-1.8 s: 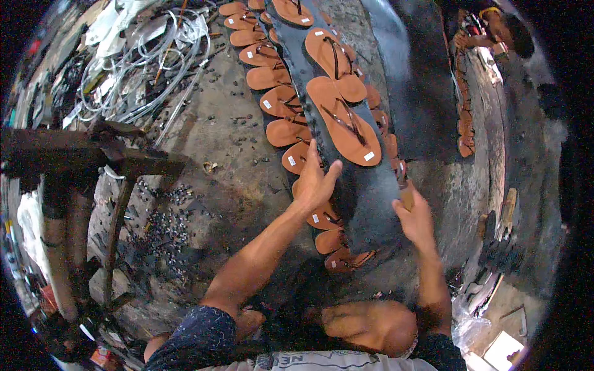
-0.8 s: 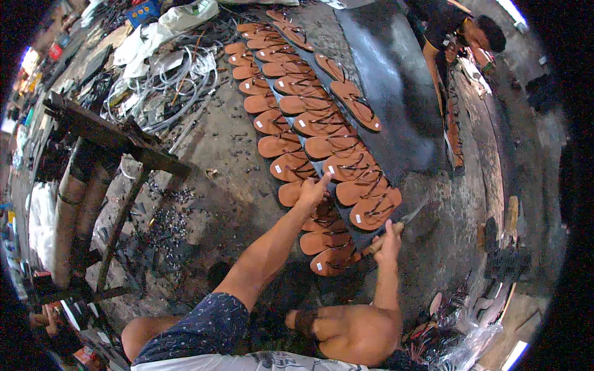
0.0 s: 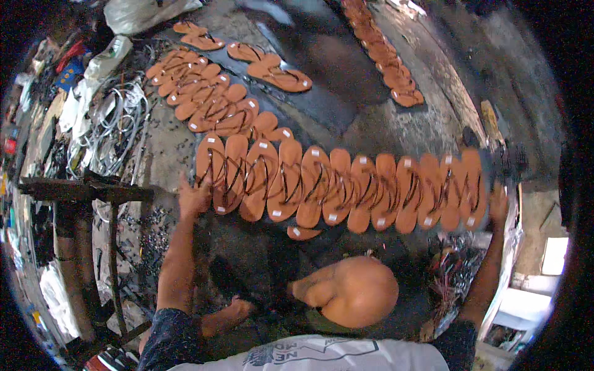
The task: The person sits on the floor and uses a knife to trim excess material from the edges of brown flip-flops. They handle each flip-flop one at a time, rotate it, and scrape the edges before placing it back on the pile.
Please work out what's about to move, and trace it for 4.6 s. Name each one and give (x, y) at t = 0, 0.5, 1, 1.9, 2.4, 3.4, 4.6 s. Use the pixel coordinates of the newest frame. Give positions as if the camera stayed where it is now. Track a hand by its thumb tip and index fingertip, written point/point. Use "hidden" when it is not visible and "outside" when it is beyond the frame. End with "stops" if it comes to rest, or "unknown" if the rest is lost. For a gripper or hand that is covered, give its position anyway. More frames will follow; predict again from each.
dark rubber sheet with a long row of brown flip-flops: (339, 187) (372, 188) (365, 227) (348, 224) (341, 224) (308, 203) (306, 197)
long knife with wooden handle: (385, 202) (407, 229) (403, 234) (310, 276) (297, 289) hidden (218, 328)
brown flip-flop: (211, 172) (286, 160) (238, 240) (249, 259) (247, 264) (228, 269) (208, 369)
brown flip-flop: (232, 174) (320, 158) (276, 224) (286, 235) (285, 243) (262, 243) (248, 238)
brown flip-flop: (258, 179) (279, 190) (313, 208) (316, 213) (316, 221) (287, 221) (276, 221)
brown flip-flop: (286, 181) (307, 186) (335, 193) (334, 193) (333, 199) (312, 192) hidden
left hand: (208, 178)/(190, 176) (295, 166)/(290, 159) (240, 247)/(246, 245) (253, 271)/(259, 259) (256, 277)/(260, 268) (233, 287)/(239, 282) (172, 361)/(178, 351)
right hand: (491, 193)/(498, 179) (403, 221)/(404, 219) (391, 263)/(389, 241) (317, 304)/(309, 291) (299, 307)/(307, 293) (277, 268)/(275, 255) (237, 326)/(222, 323)

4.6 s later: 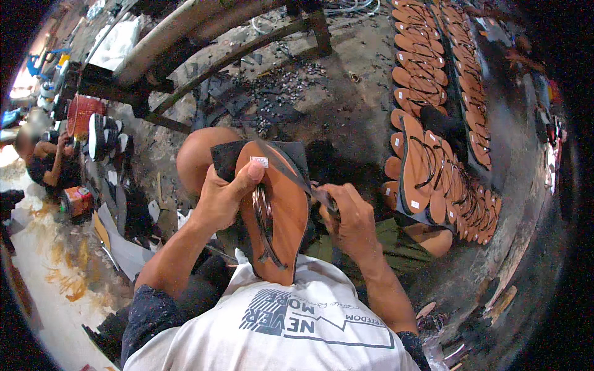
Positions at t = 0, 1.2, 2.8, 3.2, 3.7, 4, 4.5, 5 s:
long knife with wooden handle: (311, 190) (366, 152) (254, 64) (326, 128) (299, 179) (276, 179) (389, 95) (337, 182)
brown flip-flop: (274, 209) (273, 137) (263, 172) (275, 195) (262, 218) (261, 221) (295, 193) (265, 143)
left hand: (256, 162)/(265, 163) (273, 149)/(290, 144) (273, 207)/(276, 192) (267, 156)/(275, 149) (266, 184)/(269, 180) (277, 204)/(278, 192) (265, 145)/(288, 141) (280, 144)/(293, 136)
right hand: (326, 206)/(327, 190) (340, 187)/(352, 172) (244, 91)/(247, 88) (300, 168)/(309, 152) (322, 193)/(317, 175) (317, 191)/(304, 167) (346, 133)/(345, 128) (340, 205)/(351, 189)

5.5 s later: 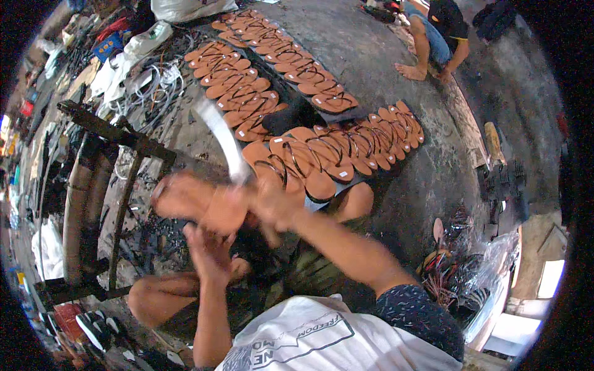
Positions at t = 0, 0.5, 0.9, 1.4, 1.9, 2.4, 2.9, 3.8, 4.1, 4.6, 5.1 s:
dark rubber sheet with a long row of brown flip-flops: (348, 148) (347, 149) (339, 159) (330, 161) (326, 156) stops
long knife with wooden handle: (239, 172) (339, 179) (317, 255) (283, 241) (242, 223) (199, 201) (209, 260) (232, 254) (224, 260) (189, 265) (157, 215)
brown flip-flop: (200, 201) hidden hidden hidden hidden (295, 33) stops
brown flip-flop: (271, 169) (276, 180) (266, 195) (257, 197) (251, 193) (191, 248) (172, 308) (145, 263) (154, 273) (151, 276) (163, 279)
brown flip-flop: (302, 167) (303, 167) (297, 174) (285, 181) (279, 183) (275, 178) stops
brown flip-flop: (325, 155) (322, 154) (319, 160) (309, 166) (307, 167) (304, 162) stops
left hand: (198, 226)/(211, 216) (272, 178)/(276, 182) (253, 186)/(262, 188) (245, 196)/(249, 203) (242, 204)/(246, 209) (170, 256)/(183, 246) (171, 278)/(181, 270) (160, 258)/(170, 246) (173, 276)/(179, 265) (178, 281)/(183, 273) (206, 282)/(191, 266)
right hand: (231, 191)/(233, 195) (327, 205)/(328, 193) (312, 268)/(321, 257) (284, 246)/(284, 236) (268, 221)/(273, 218) (191, 232)/(195, 220) (226, 268)/(214, 255) (239, 261)/(236, 248) (237, 267)/(225, 255) (206, 265)/(191, 257) (153, 240)/(160, 232)

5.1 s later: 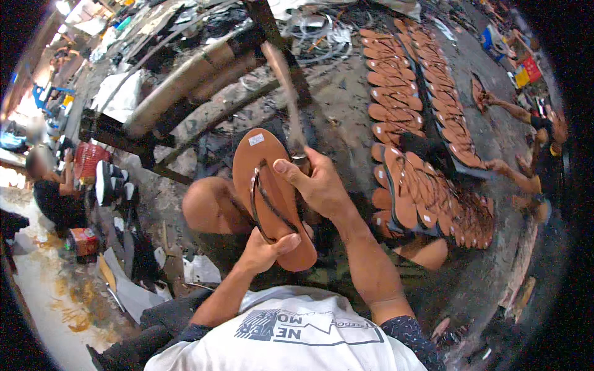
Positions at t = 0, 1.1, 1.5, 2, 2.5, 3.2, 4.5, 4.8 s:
dark rubber sheet with a long row of brown flip-flops: (444, 199) (444, 199) (444, 199) (444, 199) (444, 199) (444, 199) (449, 211) (447, 206)
long knife with wooden handle: (297, 139) (262, 197) (282, 212) (308, 186) (335, 197) (299, 175) (387, 250) (378, 215)
brown flip-flop: (272, 199) (270, 252) (279, 259) (300, 247) (271, 179) (289, 224) hidden hidden
brown flip-flop: (401, 187) (401, 187) (401, 187) (401, 187) (401, 187) (401, 187) (390, 191) (384, 191)
brown flip-flop: (422, 193) (422, 193) (422, 193) (422, 193) (422, 193) (422, 193) (417, 192) (409, 193)
left hand: (286, 226)/(277, 202) (261, 215)/(262, 211) (275, 225)/(275, 210) (279, 228)/(288, 210) (271, 181)/(283, 175) (262, 214)/(271, 207) (384, 187)/(382, 198) (379, 191)/(376, 194)
right hand: (280, 157)/(283, 155) (285, 210)/(280, 197) (309, 224)/(301, 207) (328, 206)/(301, 181) (335, 216)/(341, 196) (311, 201)/(312, 183) (381, 257)/(386, 258) (362, 242)/(366, 230)

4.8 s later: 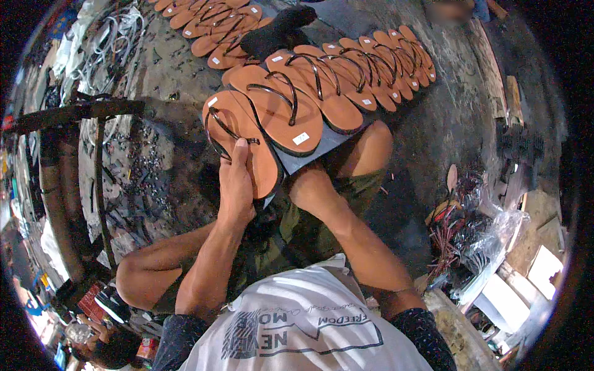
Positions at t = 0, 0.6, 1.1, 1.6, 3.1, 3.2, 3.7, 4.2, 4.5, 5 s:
dark rubber sheet with a long row of brown flip-flops: (343, 83) (332, 74) stops
long knife with wooden handle: (270, 157) (203, 110) (185, 224) (177, 249) (191, 242) (184, 245) (110, 211) (152, 221) (189, 237) (166, 266)
brown flip-flop: (241, 141) (177, 186) (155, 293) (153, 311) (151, 267) (151, 267) (161, 263) (190, 266) (207, 279) (229, 272)
brown flip-flop: (278, 109) (267, 104) stops
left hand: (244, 138)/(252, 137) (201, 202)/(204, 194) (122, 258)/(135, 247) (148, 284)/(151, 266) (179, 274)/(180, 254) (180, 275)/(183, 256) (190, 273)/(191, 255) (133, 267)/(148, 250) (150, 274)/(163, 260) (183, 282)/(191, 274)
right hand: (288, 186)/(284, 170) (210, 125)/(216, 136) (199, 253)/(191, 231) (203, 247)/(178, 240) (222, 243)/(200, 235) (212, 246)/(190, 239) (115, 221)/(115, 211) (166, 258)/(163, 237) (210, 236)/(194, 227) (190, 250)/(170, 254)

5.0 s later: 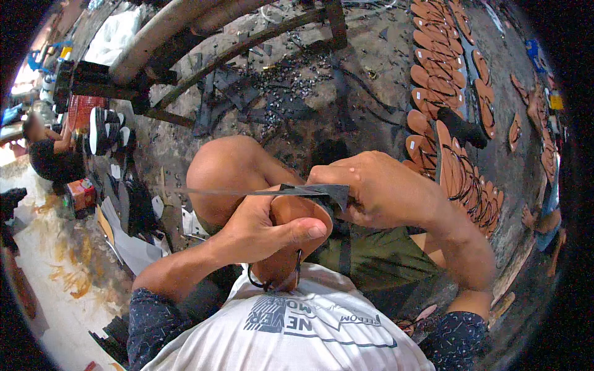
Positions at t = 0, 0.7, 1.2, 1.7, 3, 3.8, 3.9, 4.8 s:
dark rubber sheet with a long row of brown flip-flops: (471, 185) (471, 185) (471, 185) (474, 205) (475, 191) (465, 194) stops
long knife with wooden handle: (292, 192) (346, 165) (360, 162) (489, 202) hidden (347, 193) (341, 201) (395, 164)
brown flip-flop: (288, 237) (240, 118) (257, 121) (516, 95) stops
brown flip-flop: (448, 162) (448, 162) (448, 162) (432, 169) (404, 163) (286, 229) (282, 231) (296, 129)
left hand: (321, 229)/(315, 224) (282, 128)/(296, 124) (308, 150)/(311, 143) (432, 167)/(428, 169) (387, 153)/(378, 156) (282, 158)/(287, 152) (273, 161)/(283, 155) (326, 154)/(329, 143)
right hand: (342, 207)/(321, 190) (337, 183)/(352, 140) (344, 182)/(345, 158) (485, 206)/(479, 197) (376, 182)/(382, 176) (326, 203)/(338, 183) (326, 208)/(339, 191) (364, 192)/(366, 179)

